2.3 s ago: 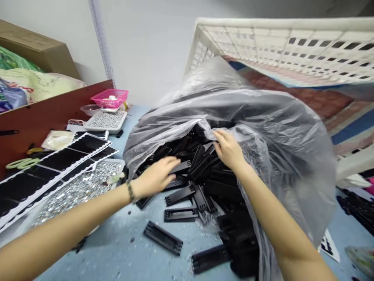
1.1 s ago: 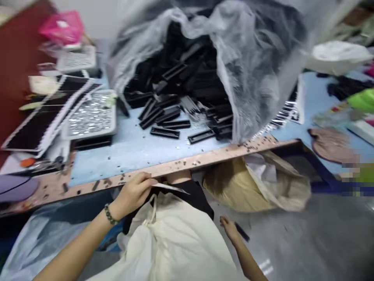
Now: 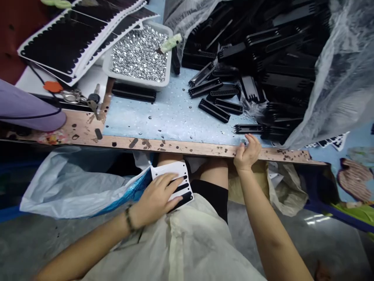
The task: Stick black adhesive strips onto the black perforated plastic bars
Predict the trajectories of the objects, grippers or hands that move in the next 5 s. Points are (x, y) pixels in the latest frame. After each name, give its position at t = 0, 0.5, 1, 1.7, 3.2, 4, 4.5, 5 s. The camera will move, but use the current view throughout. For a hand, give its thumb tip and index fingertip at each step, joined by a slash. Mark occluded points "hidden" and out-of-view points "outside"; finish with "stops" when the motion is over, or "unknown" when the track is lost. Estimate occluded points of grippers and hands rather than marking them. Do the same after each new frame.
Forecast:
white backing sheet with black adhesive strips: (176, 185) (170, 184) (172, 182) (169, 183) (169, 183) (169, 183) (170, 182) (167, 185)
right hand: (243, 146)/(246, 136) (243, 146)/(245, 137) (245, 146)/(245, 137) (244, 146)/(244, 137) (244, 146)/(243, 138) (243, 146)/(241, 139) (238, 166)/(241, 165) unknown

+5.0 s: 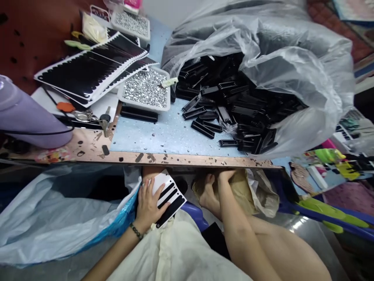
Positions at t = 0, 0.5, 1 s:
white backing sheet with black adhesive strips: (167, 198) (161, 199) (163, 206)
black perforated plastic bar: hidden (230, 165) (195, 124)
left hand: (166, 200)/(163, 185) (160, 202)/(157, 188) (162, 209)/(165, 192)

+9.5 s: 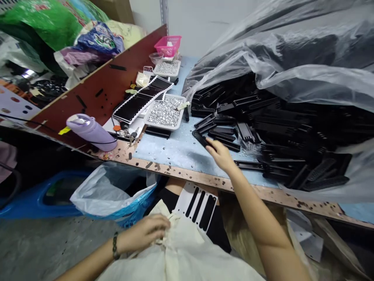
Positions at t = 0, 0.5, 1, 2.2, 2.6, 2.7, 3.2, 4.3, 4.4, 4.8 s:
black perforated plastic bar: (203, 141) (198, 168) (193, 161) (193, 161) (194, 162) stops
black perforated plastic bar: (227, 144) (227, 144) (209, 143) (205, 153) (205, 153) (205, 153) (195, 158) stops
black perforated plastic bar: hidden hidden hidden hidden hidden hidden hidden (191, 130) (200, 129) (232, 134)
left hand: (166, 225)/(172, 225) (189, 167)/(197, 163) (172, 159)/(173, 153) (172, 186)/(173, 174) (183, 156)/(183, 154) (186, 157)/(186, 158) (183, 162)/(187, 151) (193, 132)/(192, 122) (199, 132)/(199, 123) (199, 132)/(201, 128)
right hand: (206, 147)/(204, 140) (208, 162)/(201, 161) (215, 150)/(212, 145) (213, 275)/(195, 264) unknown

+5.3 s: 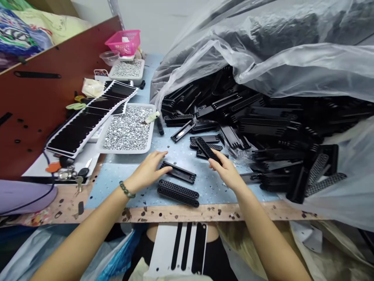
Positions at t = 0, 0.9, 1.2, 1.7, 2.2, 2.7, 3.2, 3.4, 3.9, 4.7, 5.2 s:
black perforated plastic bar: (208, 152) (188, 166) (189, 167) (187, 172) (187, 170) (182, 177) stops
black perforated plastic bar: (178, 173) (183, 176) (178, 181) stops
black perforated plastic bar: (209, 156) (209, 156) (209, 156) (211, 155) (202, 145) (185, 170) (180, 170) stops
pinch of small silver washers: hidden hidden hidden hidden hidden hidden hidden hidden hidden (130, 131) (140, 131)
left hand: (171, 170)/(171, 155) (170, 172)/(175, 158) (156, 172)/(169, 173) (175, 172)/(181, 167) (174, 164)/(179, 160) (172, 210)/(178, 164) (178, 204)/(174, 168) (179, 203)/(177, 170) (165, 184)/(161, 158) (132, 134)/(133, 131) (144, 136)/(145, 127)
right hand: (209, 159)/(207, 149) (193, 168)/(188, 163) (195, 165)/(191, 162) (214, 158)/(211, 151) (204, 149)/(201, 141) (199, 176)/(200, 156) (209, 179)/(206, 164) (206, 193)/(202, 178) (204, 173)/(197, 165) (251, 188)/(237, 175) (232, 172)/(229, 163)

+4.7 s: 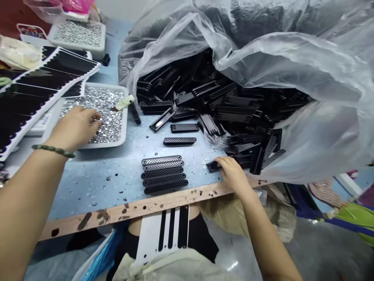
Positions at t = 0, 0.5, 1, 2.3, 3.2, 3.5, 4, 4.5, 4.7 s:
black perforated plastic bar: (220, 164) (226, 159) (223, 163) stops
pinch of small silver washers: (96, 119) (111, 119) hidden (145, 163) (143, 163) (144, 163) (142, 163) (152, 163) (154, 162)
left hand: (100, 123)/(100, 119) (117, 125)/(117, 114) unknown
right hand: (227, 170)/(216, 160) (212, 157)/(209, 150) (207, 168)/(202, 165) (153, 162)/(152, 164) (150, 165)/(147, 164) (153, 164)/(147, 163) (147, 170)/(142, 169) (159, 168)/(155, 168) (160, 166)/(156, 167)

